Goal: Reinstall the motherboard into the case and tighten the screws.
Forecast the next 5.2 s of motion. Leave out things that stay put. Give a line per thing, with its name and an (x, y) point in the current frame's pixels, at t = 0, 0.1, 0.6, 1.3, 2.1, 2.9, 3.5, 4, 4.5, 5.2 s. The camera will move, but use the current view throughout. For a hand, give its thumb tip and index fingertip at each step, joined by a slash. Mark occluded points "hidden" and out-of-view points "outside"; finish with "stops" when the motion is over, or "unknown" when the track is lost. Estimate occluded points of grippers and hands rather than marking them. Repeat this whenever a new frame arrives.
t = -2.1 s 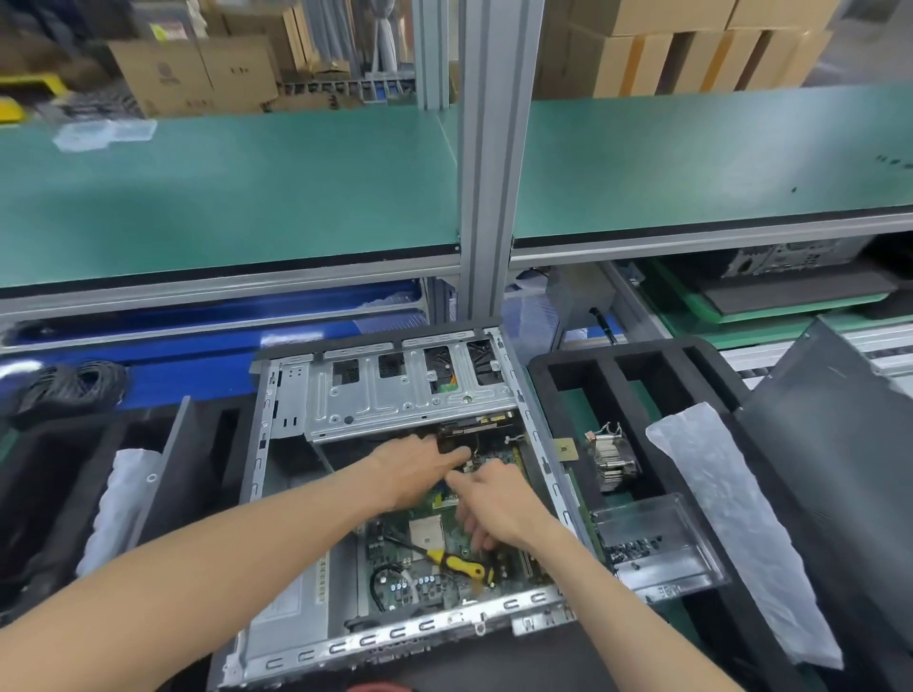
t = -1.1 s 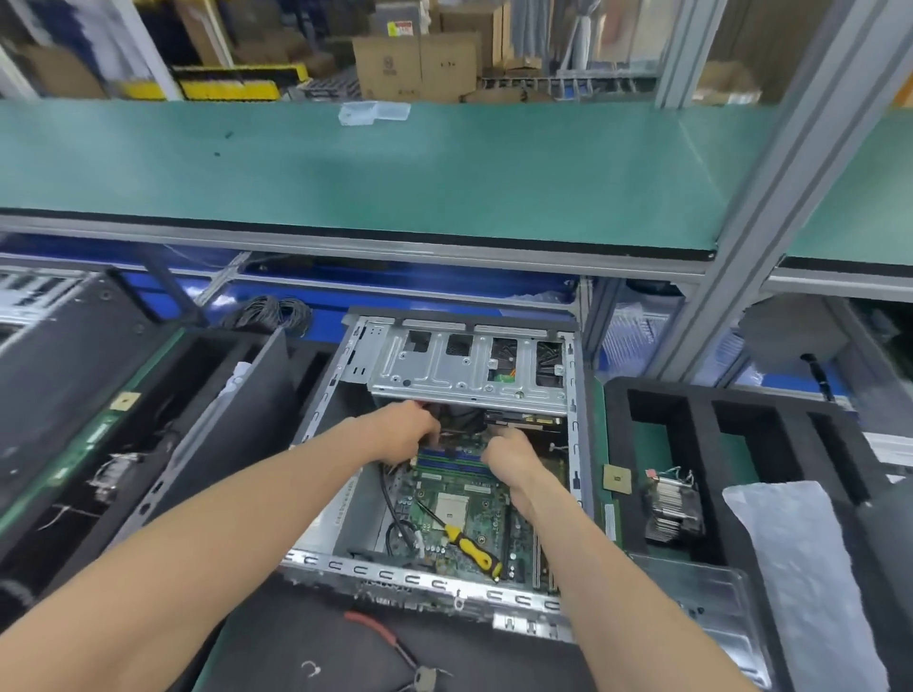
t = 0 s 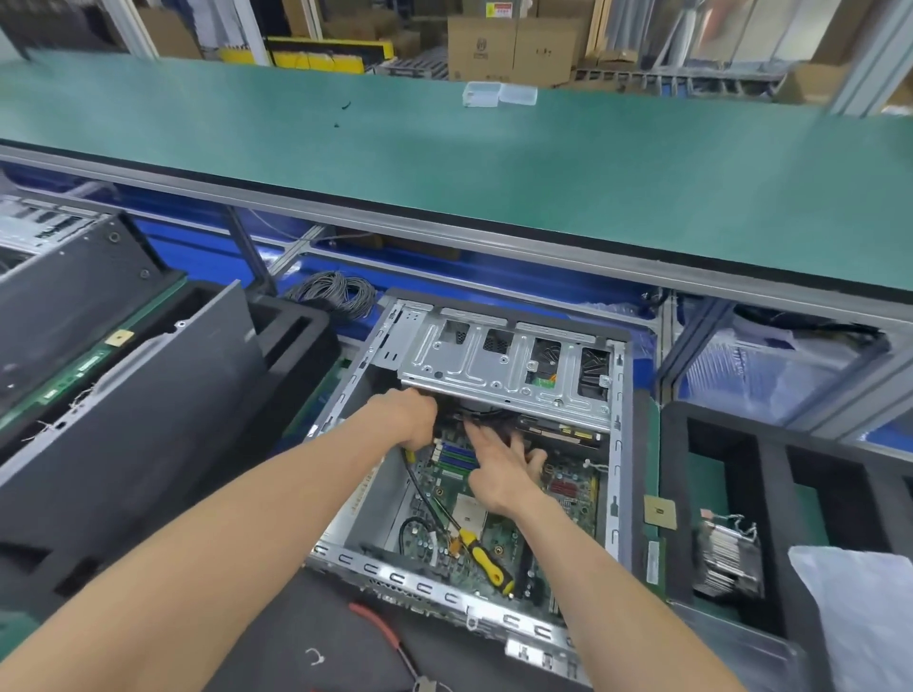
yellow and black screwdriver: (478, 551) (478, 551) (478, 551) (478, 551) (478, 551) (478, 551) (478, 551) (478, 551) (479, 552) (493, 454)
left hand: (406, 428)/(409, 426) (407, 424)/(401, 424) (415, 431)/(408, 438) (389, 420)/(393, 414) (373, 398)/(410, 403) (411, 432)/(426, 413) (413, 418)/(437, 422) (418, 427)/(434, 432) (400, 428)/(426, 413) (396, 424)/(432, 406)
right hand: (486, 475)/(467, 413) (482, 468)/(466, 402) (481, 448)/(455, 398) (495, 449)/(458, 408) (487, 437)/(471, 416) (495, 446)/(489, 442) (475, 433)/(459, 408) (495, 453)/(455, 404) (466, 564)/(497, 547) (486, 452)/(498, 448)

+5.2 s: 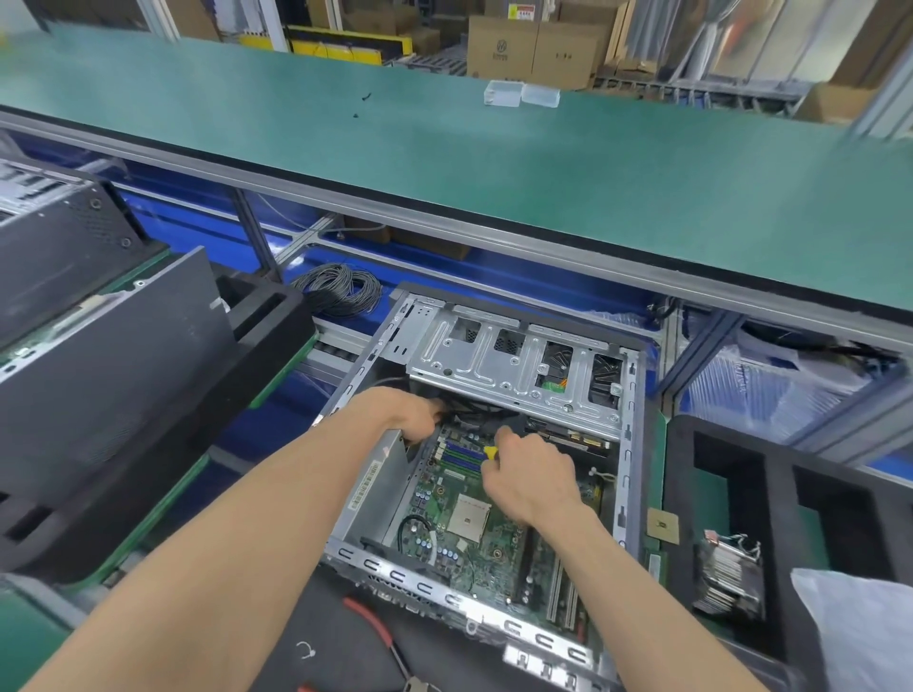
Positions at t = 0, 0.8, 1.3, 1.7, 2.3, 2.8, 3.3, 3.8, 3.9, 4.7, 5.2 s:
yellow and black screwdriver: (496, 457) (484, 442) (479, 441) (480, 441) (463, 419) (449, 414) (467, 305) (450, 352) (450, 350) (466, 420) (461, 420)
left hand: (401, 421)/(437, 405) (408, 416)/(435, 410) (408, 420)/(443, 405) (409, 430)/(440, 409) (410, 429)/(438, 408) (412, 432)/(442, 416) (407, 440)/(438, 402) (409, 439)/(437, 405) (410, 437)/(437, 405) (414, 424)/(433, 410) (411, 428)/(426, 415)
right hand: (493, 454)/(505, 451) (497, 456)/(493, 414) (492, 455)/(485, 431) (480, 442)/(479, 422) (444, 417)/(462, 410) (451, 420)/(446, 415) (454, 293)/(456, 276) (433, 354)/(440, 342) (433, 353)/(442, 342) (454, 421)/(458, 410) (458, 422)/(459, 411)

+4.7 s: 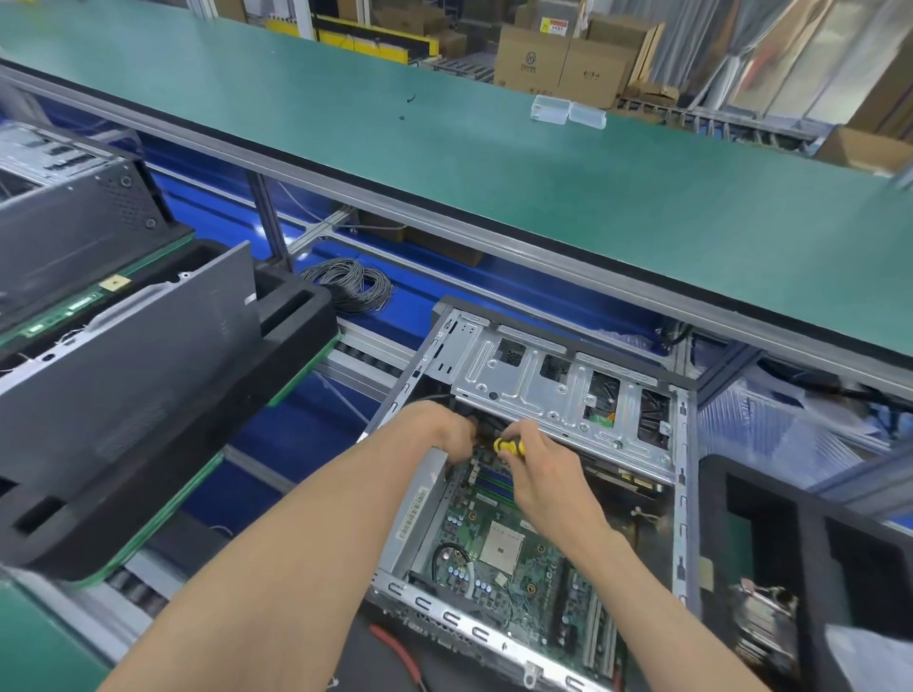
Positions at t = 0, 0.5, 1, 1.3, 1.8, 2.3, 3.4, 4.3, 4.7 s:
yellow and black screwdriver: (508, 447) (501, 445) (500, 444) (493, 439) (491, 433) (493, 430) (498, 430) (492, 423) (489, 423)
black and yellow power cable bundle: (479, 431) (478, 429) (478, 431) (478, 426) (460, 470) (460, 475) stops
left hand: (449, 444)/(466, 430) (447, 448)/(458, 434) (450, 448)/(465, 435) (448, 449)/(462, 440) (447, 449)/(457, 458) (445, 458)/(457, 459) (494, 420)/(501, 415) (502, 431)/(498, 417) (500, 428)/(489, 421)
right hand: (501, 450)/(506, 438) (502, 450)/(503, 437) (502, 448)/(500, 434) (482, 446)/(502, 448) (483, 433)/(481, 440) (485, 429)/(478, 434) (486, 426)/(479, 436) (490, 436)/(483, 441) (482, 434)/(485, 439)

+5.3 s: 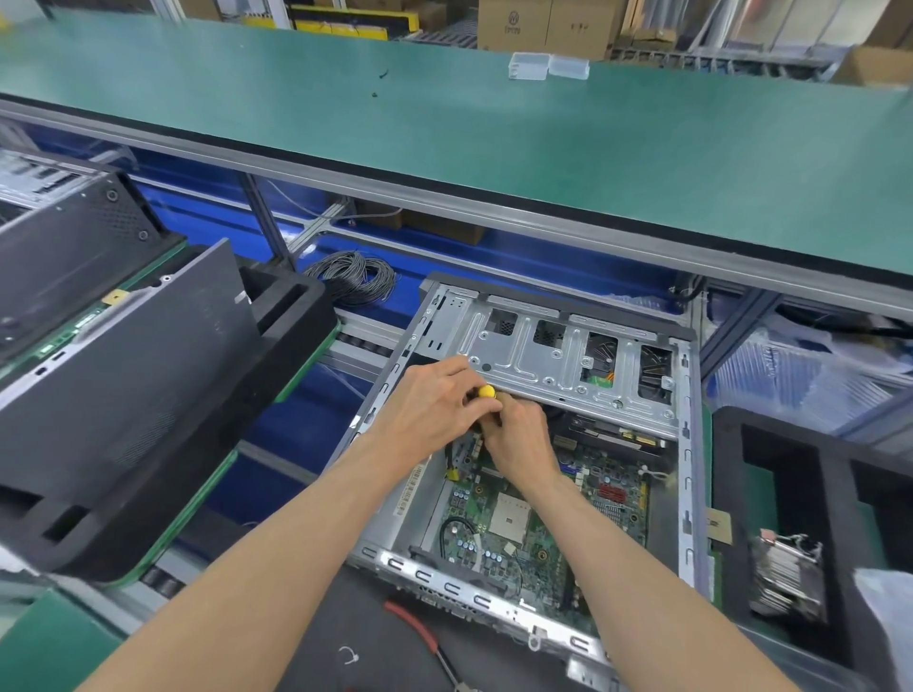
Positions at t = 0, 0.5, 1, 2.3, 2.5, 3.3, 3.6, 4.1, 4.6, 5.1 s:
yellow and black screwdriver: (486, 394) (485, 396) (482, 398) (490, 403) (498, 418) (521, 429) (523, 430) (525, 429) (519, 426) (508, 425)
black and yellow power cable bundle: (462, 452) (462, 452) (462, 452) (462, 452) (462, 452) (467, 424) (468, 429) (469, 431) (464, 439) (461, 446)
left hand: (499, 398)/(482, 388) (496, 403)/(482, 388) (493, 402)/(489, 383) (510, 407)/(473, 399) (467, 403)/(459, 419) (443, 430)/(458, 415) (445, 424)/(478, 406) (457, 435)/(475, 403) (460, 442)/(475, 409) (459, 444)/(470, 420)
right hand: (484, 404)/(486, 410) (486, 406)/(485, 413) (486, 407)/(482, 408) (490, 417)/(484, 419) (485, 422)/(481, 407) (513, 419)/(520, 411) (517, 422)/(523, 414) (515, 422)/(522, 416) (511, 431)/(518, 426) (508, 420)/(509, 422)

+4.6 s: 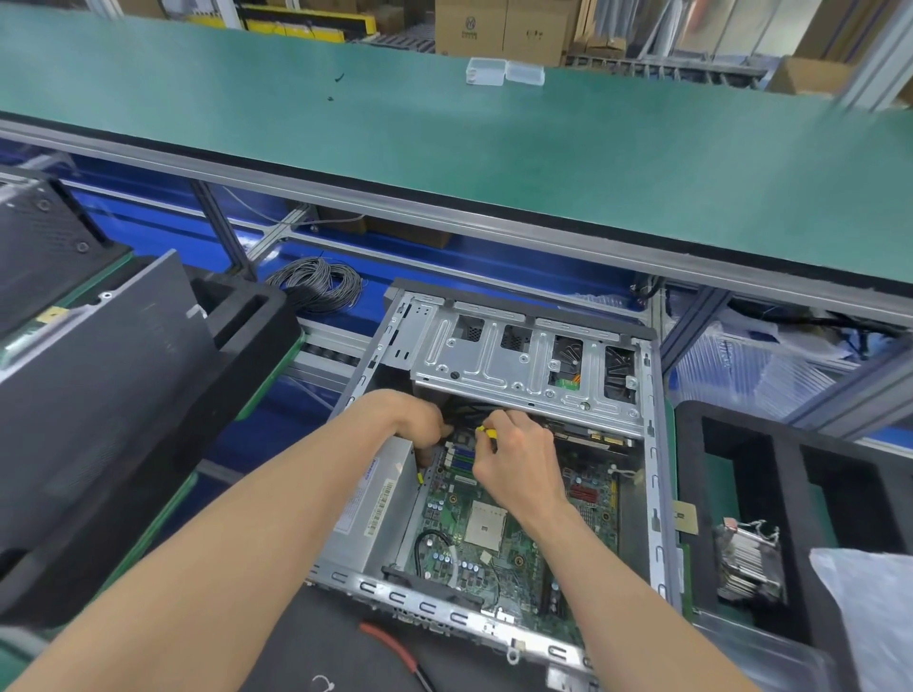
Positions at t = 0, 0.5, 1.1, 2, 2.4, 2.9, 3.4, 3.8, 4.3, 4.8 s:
yellow and black screwdriver: (489, 432) (479, 432) (463, 424) (451, 407) (450, 404) (444, 406) (446, 405) (444, 406) (446, 412) (459, 426)
left hand: (432, 451)/(446, 417) (430, 453)/(441, 428) (422, 451)/(425, 450) (423, 442)/(428, 450) (444, 412)/(424, 422) (453, 409)/(430, 402) (460, 410)/(435, 400) (457, 410)/(438, 400) (462, 416)/(441, 409) (449, 405)/(451, 405)
right hand: (482, 438)/(489, 432) (478, 426)/(480, 428) (449, 428)/(464, 412) (449, 414)/(448, 424) (456, 416)/(449, 428) (440, 418)/(444, 422) (444, 417)/(450, 420) (446, 420)/(448, 418) (449, 427)/(445, 419) (468, 438)/(443, 416)

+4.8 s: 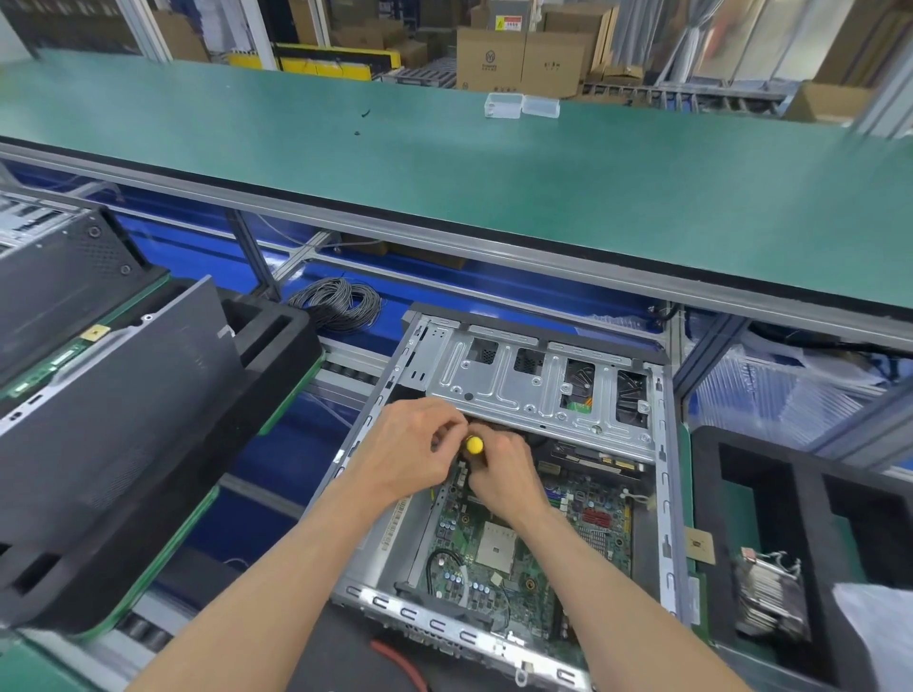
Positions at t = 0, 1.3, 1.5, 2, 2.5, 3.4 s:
yellow and black screwdriver: (472, 447) (514, 458) stops
black and yellow power cable bundle: (451, 481) (468, 448) stops
left hand: (462, 426)/(464, 426) (446, 450)/(459, 444) (443, 452)/(459, 438) (431, 453)/(452, 439) (433, 457)/(448, 451) (447, 452)/(454, 451)
right hand: (481, 458)/(457, 436) (497, 458)/(493, 447) (497, 457)/(493, 445) (487, 455)/(483, 443) stops

